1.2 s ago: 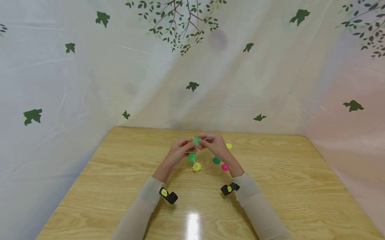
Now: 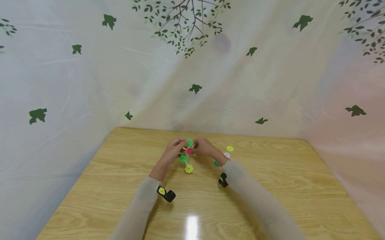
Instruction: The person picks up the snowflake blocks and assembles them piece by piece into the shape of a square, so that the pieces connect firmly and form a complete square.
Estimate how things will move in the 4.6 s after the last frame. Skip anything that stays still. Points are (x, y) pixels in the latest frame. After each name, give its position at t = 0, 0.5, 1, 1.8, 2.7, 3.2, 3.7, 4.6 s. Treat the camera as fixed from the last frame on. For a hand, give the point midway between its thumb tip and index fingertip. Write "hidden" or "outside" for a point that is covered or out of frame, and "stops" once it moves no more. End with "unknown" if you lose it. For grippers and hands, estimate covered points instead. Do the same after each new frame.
light green snowflake block: (190, 143) (190, 143) (191, 144) (191, 145) (193, 147) (194, 146) (194, 146) (194, 151)
pink snowflake block: (188, 151) (188, 153) (195, 151) (199, 142) stops
left hand: (189, 143) (189, 142) (190, 142) (191, 144) (192, 144) (193, 144) (193, 143) (197, 147)
right hand: (191, 151) (190, 152) (195, 152) (200, 142) (199, 143) (200, 142) (200, 142) (199, 144)

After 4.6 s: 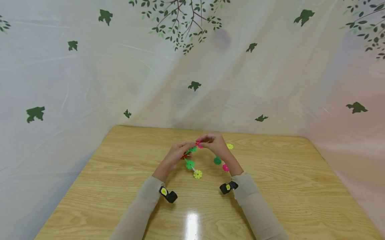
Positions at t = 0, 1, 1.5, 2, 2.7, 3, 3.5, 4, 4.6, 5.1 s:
teal snowflake block: (217, 161) (217, 161) (217, 161) (215, 158) (203, 138) (201, 138) stops
right hand: (198, 142) (215, 157) (217, 162) (214, 159) (203, 137) stops

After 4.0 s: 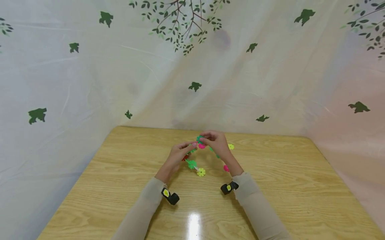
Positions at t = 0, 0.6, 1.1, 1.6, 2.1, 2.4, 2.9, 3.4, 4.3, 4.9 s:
pink snowflake block: (196, 143) (196, 144) (197, 145) hidden hidden hidden (191, 149) stops
teal snowflake block: (200, 139) (200, 140) (201, 141) (199, 141) (194, 141) (193, 141) (192, 141) (191, 143) stops
right hand: (200, 137) (201, 138) (201, 139) (200, 139) (200, 135) (202, 138) (201, 144) (202, 148) (201, 146) (198, 146)

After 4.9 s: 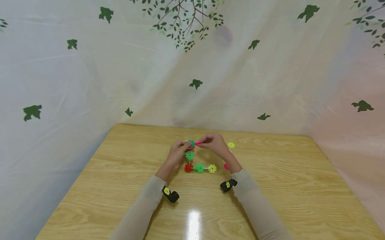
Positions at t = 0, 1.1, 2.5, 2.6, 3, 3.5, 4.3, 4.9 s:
teal snowflake block: (220, 154) (220, 154) (220, 154) (220, 154) (220, 154) (220, 153) (210, 148) (202, 143)
right hand: (198, 145) (199, 146) (206, 141) (208, 141) (217, 147) (220, 154) (210, 146) (202, 141)

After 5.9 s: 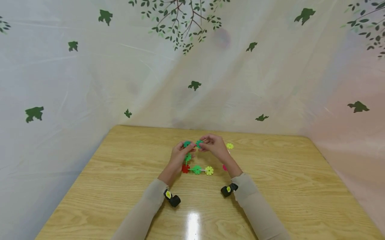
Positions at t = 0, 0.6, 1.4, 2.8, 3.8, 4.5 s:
white snowflake block: (227, 153) (227, 153) (227, 153) (227, 153) (222, 153) (207, 145)
right hand: (200, 142) (199, 142) (200, 142) (218, 144) (224, 153) (209, 145)

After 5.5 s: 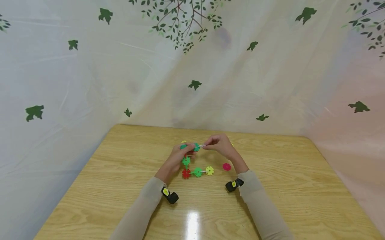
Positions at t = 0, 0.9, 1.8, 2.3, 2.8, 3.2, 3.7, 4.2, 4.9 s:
right hand: (204, 147) (204, 147) (200, 148) (199, 149) (209, 144) (214, 145) stops

